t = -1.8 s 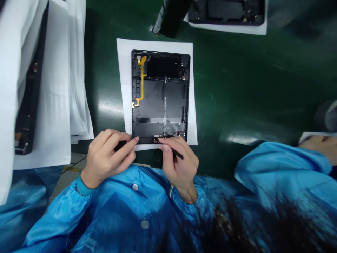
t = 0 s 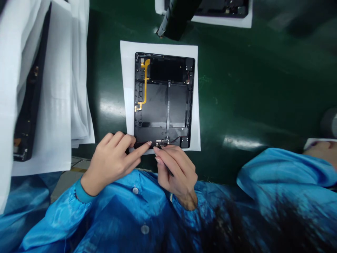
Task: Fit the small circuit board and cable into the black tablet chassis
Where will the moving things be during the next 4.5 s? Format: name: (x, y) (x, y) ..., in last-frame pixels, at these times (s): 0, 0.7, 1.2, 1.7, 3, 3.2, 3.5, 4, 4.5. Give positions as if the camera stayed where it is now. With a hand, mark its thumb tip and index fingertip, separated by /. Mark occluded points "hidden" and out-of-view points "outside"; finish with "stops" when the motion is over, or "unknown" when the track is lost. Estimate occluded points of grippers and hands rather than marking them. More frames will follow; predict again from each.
black tweezers: (162, 154) (171, 162) (169, 160) (170, 149) (158, 154) (155, 153) (156, 151) (164, 146) (175, 147)
left hand: (141, 151)/(148, 140) (139, 150)/(148, 141) (140, 151)/(148, 141) (134, 149)/(139, 145) (131, 147)/(135, 144) (131, 147)/(135, 145) (131, 148)/(135, 145) (134, 150)/(139, 143) (141, 152)/(147, 142)
right hand: (157, 159)/(151, 151) (159, 154)/(153, 149) (158, 153)/(152, 149) (161, 144)/(153, 146) (147, 150)/(139, 149) (147, 149)/(139, 148) (149, 147)/(139, 147) (156, 142)/(148, 144) (167, 142)/(157, 143)

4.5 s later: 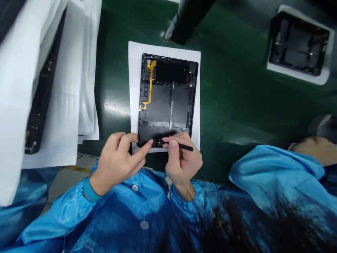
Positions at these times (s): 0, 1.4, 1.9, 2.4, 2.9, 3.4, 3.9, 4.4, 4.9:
black tweezers: (179, 145) (166, 141) (165, 142) (158, 143) (158, 142) (156, 143) (159, 144) (161, 143) (174, 144)
left hand: (145, 150)/(151, 140) (142, 154)/(145, 143) (135, 151)/(141, 142) (139, 152)/(143, 142) (137, 152)/(143, 142) (135, 152)/(142, 143) (131, 152)/(140, 141) stops
right hand: (171, 140)/(162, 141) (158, 138)/(148, 140) (157, 138)/(148, 140) (152, 140)/(143, 142) (150, 139)/(142, 142) (148, 140)/(140, 144) (150, 142)/(143, 145) (154, 140)/(147, 143) (166, 140)/(157, 142)

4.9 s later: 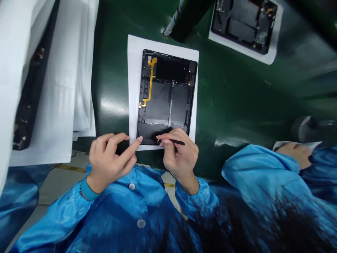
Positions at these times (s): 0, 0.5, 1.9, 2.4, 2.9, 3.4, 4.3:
black tweezers: (172, 141) (175, 140) (160, 162) (166, 162) (170, 159) (173, 160) (178, 148)
left hand: (129, 148)/(139, 138) (133, 148)/(143, 137) (142, 146)/(157, 137) (139, 147)/(153, 136) (144, 146)/(157, 137) (140, 146)/(152, 137) (136, 146)/(151, 138)
right hand: (164, 136)/(155, 139) (169, 136)/(162, 138) (153, 156)/(150, 150) (159, 154)/(156, 146) (161, 149)/(158, 143) (164, 150)/(159, 144) (169, 143)/(163, 141)

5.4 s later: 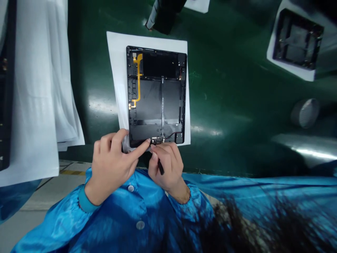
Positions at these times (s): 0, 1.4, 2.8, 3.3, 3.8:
black tweezers: (158, 162) (146, 165) (141, 166) (163, 164) (201, 130)
left hand: (130, 148)/(147, 139) (120, 150)/(128, 145) (123, 154)/(126, 147) (119, 148)/(126, 144) (125, 146)/(126, 130)
right hand: (153, 155)/(147, 149) (139, 158)/(131, 149) (134, 159)/(129, 144) (160, 161)/(147, 151) (197, 124)/(191, 116)

